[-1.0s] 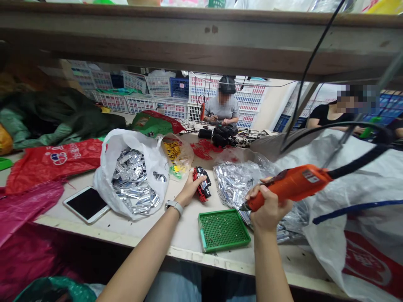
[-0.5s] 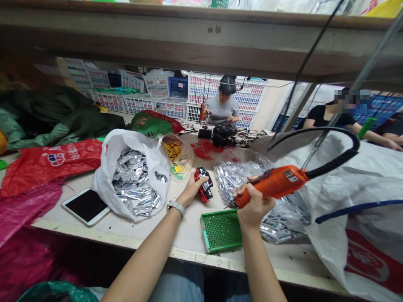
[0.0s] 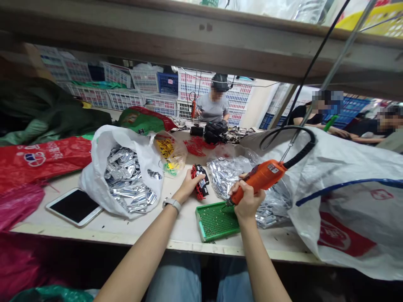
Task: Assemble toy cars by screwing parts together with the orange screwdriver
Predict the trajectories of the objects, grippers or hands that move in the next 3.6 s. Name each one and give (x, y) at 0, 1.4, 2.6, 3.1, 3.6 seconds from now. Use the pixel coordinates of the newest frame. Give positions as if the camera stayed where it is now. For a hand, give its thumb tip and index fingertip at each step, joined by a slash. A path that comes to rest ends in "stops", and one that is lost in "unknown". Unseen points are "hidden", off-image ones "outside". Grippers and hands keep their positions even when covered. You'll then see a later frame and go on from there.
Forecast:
orange electric screwdriver: (258, 180) (251, 180) (248, 162) (243, 159) (235, 156)
right hand: (241, 180)/(242, 178) (236, 181)/(237, 179) (229, 161)/(233, 160) (225, 159)/(227, 157) (217, 158)/(219, 157)

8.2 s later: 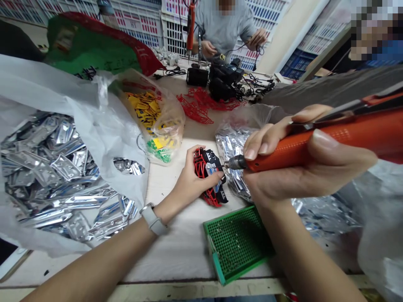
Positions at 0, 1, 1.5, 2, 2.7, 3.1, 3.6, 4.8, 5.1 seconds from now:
orange electric screwdriver: (327, 144) (331, 126) (327, 127) (328, 129) (343, 127) (348, 125) (369, 122) hidden hidden
red and black toy car: (210, 175) (204, 186) (204, 187) (205, 188) (204, 194) (189, 197) (201, 171) (209, 192) (207, 191)
left hand: (223, 174)/(205, 150) (217, 173)/(217, 170) (217, 173)/(216, 173) (216, 173)/(216, 174) (213, 169)/(223, 164) (164, 188)/(186, 182) (202, 169)/(194, 169) (208, 182)/(206, 192) (209, 182)/(206, 193)
right hand: (304, 134)/(302, 127) (344, 109)/(314, 109) (342, 111)/(316, 112) (339, 115)/(316, 113) (342, 112)/(323, 111) (357, 113)/(348, 112) (381, 104)/(360, 103) (271, 151)/(258, 148) (268, 149)/(248, 149)

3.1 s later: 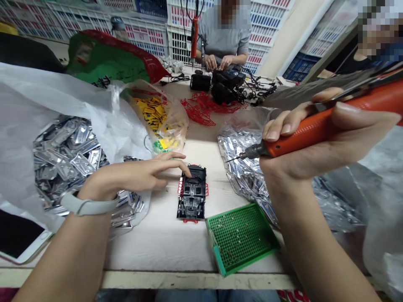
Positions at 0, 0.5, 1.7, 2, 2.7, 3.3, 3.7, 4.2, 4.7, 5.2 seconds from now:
orange electric screwdriver: (331, 122) (344, 118) (317, 119) (309, 116) (312, 104) (344, 109) (349, 109) (345, 104) (338, 88) (312, 90)
red and black toy car: (192, 193) (203, 169) (211, 189) (209, 188) (211, 191) (214, 193) (215, 194) (216, 194) (213, 185) (214, 185)
left hand: (168, 185)/(189, 179) (204, 166)/(197, 167) (210, 180)/(208, 190) (210, 180)/(208, 190) unknown
right hand: (338, 111)/(327, 110) (355, 103)/(337, 102) (254, 140)/(247, 140) (251, 139)/(239, 142) (232, 158)/(224, 150) (278, 128)/(256, 130) unknown

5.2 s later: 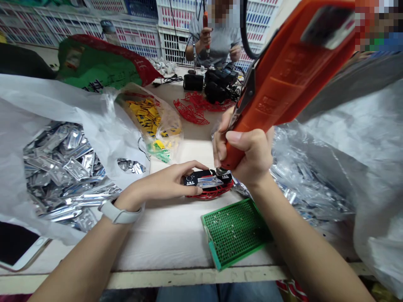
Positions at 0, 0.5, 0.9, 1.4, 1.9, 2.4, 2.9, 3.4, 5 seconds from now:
orange electric screwdriver: (283, 84) (286, 83) (286, 82) (279, 82) (276, 83) (290, 76) (291, 90) (394, 97) (394, 97)
red and black toy car: (208, 183) (208, 183) (208, 184) (210, 184) (210, 184) (204, 173) (183, 134) (194, 133) hidden
left hand: (204, 192)/(210, 173) (204, 192)/(210, 173) (205, 192)/(209, 175) (207, 192)/(207, 176) (206, 192)/(208, 176) (199, 174)/(202, 164) (173, 134)/(176, 133) (174, 144)/(177, 129) unknown
right hand: (225, 125)/(224, 132) (227, 125)/(225, 127) (228, 131)/(224, 129) (232, 127)/(228, 127) (228, 122)/(224, 126) (243, 101)/(249, 100) (250, 103)/(296, 90) (197, 130)/(201, 110) (184, 147)/(188, 142)

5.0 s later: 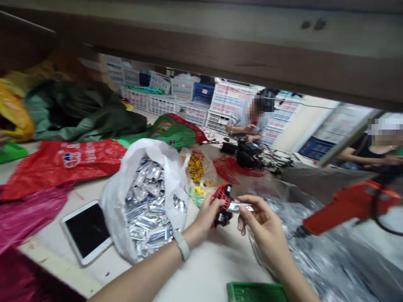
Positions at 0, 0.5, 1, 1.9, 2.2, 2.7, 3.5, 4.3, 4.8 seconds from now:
orange electric screwdriver: (343, 208) (343, 208) (343, 208) (343, 208) (343, 208) (343, 208) (343, 208) (371, 219) (391, 285)
red and black toy car: hidden (231, 214) (236, 217) (230, 214) (229, 212) (236, 214) (235, 225) (239, 234) (242, 244)
silver toy car side panel: (239, 206) (258, 218) (251, 219) (259, 219) (255, 210) (248, 211) (236, 221) (241, 231) (242, 241)
right hand: (238, 205)/(236, 201) (263, 214)/(256, 212) (250, 223)/(246, 211) (253, 219)/(248, 206) (255, 216)/(251, 207) (251, 223)/(248, 212) unknown

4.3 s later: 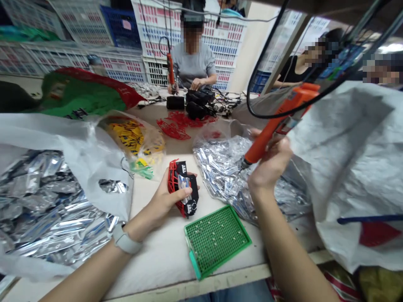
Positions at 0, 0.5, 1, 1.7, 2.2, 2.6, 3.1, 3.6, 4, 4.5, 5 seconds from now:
orange electric screwdriver: (280, 126) (280, 180) (342, 214) (327, 223) (266, 192) (254, 189) (251, 188) (260, 190) (315, 211) (323, 224) (323, 221)
red and black toy car: (183, 188) (188, 194) stops
silver toy car side panel: (184, 185) (188, 192) stops
left hand: (194, 187)/(183, 167) (197, 193)/(186, 169) stops
right hand: (279, 142)/(270, 133) (231, 202)/(233, 188) (277, 218)/(279, 210) (316, 216)/(320, 204) (247, 182)/(266, 177) (236, 181)/(255, 174) (233, 181)/(247, 172) (230, 180)/(243, 172) (275, 209)/(281, 196) (275, 220)/(280, 210) (272, 217)/(277, 208)

